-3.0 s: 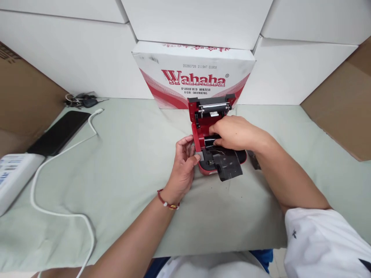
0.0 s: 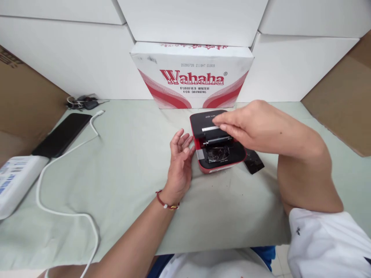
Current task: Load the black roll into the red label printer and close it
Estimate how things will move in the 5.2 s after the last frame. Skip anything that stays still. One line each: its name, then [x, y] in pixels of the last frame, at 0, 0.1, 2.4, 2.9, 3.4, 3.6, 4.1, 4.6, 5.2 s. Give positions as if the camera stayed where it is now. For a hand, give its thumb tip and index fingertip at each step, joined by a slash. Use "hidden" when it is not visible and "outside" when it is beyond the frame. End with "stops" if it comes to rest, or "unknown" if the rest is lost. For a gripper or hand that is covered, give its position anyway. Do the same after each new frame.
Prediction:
thinner black label roll: [218, 154] [218, 154] [218, 154] [218, 154] [218, 154] [218, 154] [218, 154] [218, 154] [240, 113]
left hand: [189, 146]/[183, 132] [185, 145]/[186, 131] [94, 129]/[55, 133] unknown
right hand: [223, 126]/[219, 133] [227, 135]/[229, 145] [249, 121]/[244, 121] [240, 134]/[231, 128] unknown

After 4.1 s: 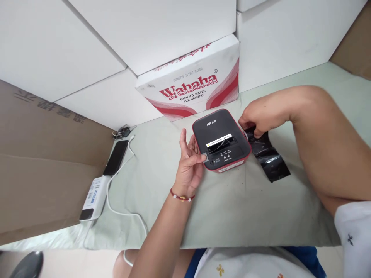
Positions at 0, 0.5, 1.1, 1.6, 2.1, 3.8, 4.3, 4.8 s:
red and black label printer: [220, 141] [221, 145] [218, 140] [220, 138] [221, 139] [218, 140] [218, 140] [214, 137]
thicker black label roll: [257, 139] [257, 139] [257, 139] [257, 139] [271, 131] [225, 153] [225, 153] [220, 139]
thinner black label roll: [220, 147] [220, 147] [235, 107] [262, 133] [254, 121] stops
left hand: [205, 157]/[186, 128] [205, 152]/[199, 137] [205, 153]/[199, 139] [205, 153]/[199, 139] [204, 153]/[199, 140] [182, 153]/[203, 146] [204, 155]/[193, 134] [207, 155]/[188, 131]
right hand: [257, 134]/[250, 135] [224, 127]/[222, 133] [244, 112]/[232, 109] [250, 133]/[245, 128] [266, 128]/[252, 120] [225, 143]/[233, 143] [238, 139]/[242, 144] [237, 151]/[242, 154]

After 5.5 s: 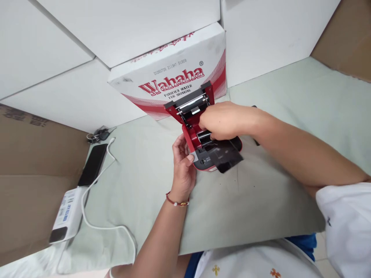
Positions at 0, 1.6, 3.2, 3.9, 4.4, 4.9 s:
red and black label printer: [206, 141] [203, 138] [204, 133] [207, 135] [208, 139] [209, 136]
thinner black label roll: [255, 124] [217, 127] [205, 137] [218, 150] [213, 142] [214, 152]
left hand: [192, 153]/[185, 135] [194, 152]/[187, 133] [220, 173]/[212, 155] [211, 168]/[222, 162] [195, 159]/[179, 140] [197, 151]/[172, 127]

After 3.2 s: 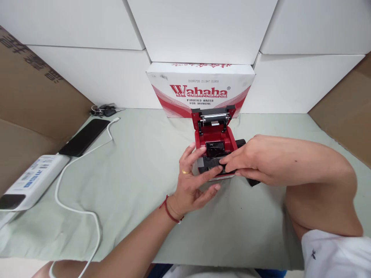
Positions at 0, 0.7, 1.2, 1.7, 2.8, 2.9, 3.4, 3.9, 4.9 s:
thicker black label roll: [242, 145] [242, 145] [242, 145] [242, 145] [242, 145] [242, 145] [245, 144] [240, 143] [220, 165]
thinner black label roll: [215, 149] [221, 164] [220, 155] [220, 164] [235, 134] [254, 128] [255, 176] stops
left hand: [217, 185]/[217, 166] [209, 178]/[224, 175] [199, 166]/[193, 143] [203, 159]/[185, 130] [202, 159]/[197, 139] stops
right hand: [236, 170]/[234, 182] [233, 140]/[229, 147] [234, 142]/[238, 156] [241, 168]/[228, 177] [241, 138]/[232, 131] [259, 133]/[251, 129] [245, 146]/[235, 137] [248, 147]/[240, 141] [220, 121]/[216, 105]

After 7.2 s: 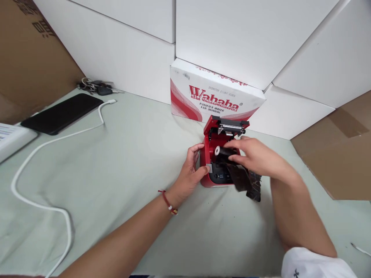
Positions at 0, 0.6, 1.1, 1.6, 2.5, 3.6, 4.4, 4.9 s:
thicker black label roll: [226, 153] [239, 200] stops
thinner black label roll: [254, 187] [257, 167] [273, 167] [276, 179] [221, 158] [224, 168] [227, 162] [224, 175]
left hand: [210, 166]/[204, 146] [211, 165]/[205, 146] [212, 166]/[205, 147] [212, 165]/[205, 147] [211, 166]/[205, 147] [219, 188]/[236, 187] [208, 170]/[216, 153] [210, 165]/[199, 138]
right hand: [231, 155]/[222, 150] [253, 163]/[247, 157] [270, 168]/[263, 161] [274, 177]/[251, 160] [220, 156]/[212, 155] [254, 131]/[243, 120] [249, 169]/[234, 164] [240, 195]/[227, 176]

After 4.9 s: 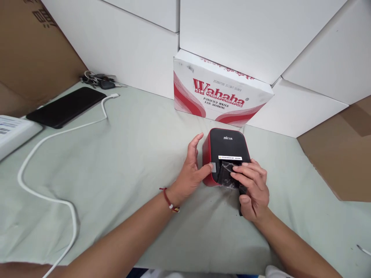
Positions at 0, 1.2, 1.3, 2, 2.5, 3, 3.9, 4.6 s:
thicker black label roll: [241, 207] [241, 207] [241, 207] [248, 191] [236, 155] [224, 156] [233, 182] [233, 182]
thinner black label roll: [228, 173] [231, 154] [246, 156] [255, 209] [255, 209] [255, 209] [255, 209] hidden
left hand: [214, 163]/[202, 135] [214, 164]/[210, 141] [214, 163]/[210, 141] [214, 163]/[210, 141] [214, 163]/[210, 141] [214, 163]/[211, 141] [209, 154]/[214, 140] [216, 163]/[209, 135]
right hand: [244, 194]/[231, 173] [237, 158]/[231, 149] [249, 161]/[243, 151] [249, 181]/[241, 174] [237, 156]/[227, 148] [224, 152]/[218, 154] [245, 162]/[232, 159] [243, 174]/[232, 171]

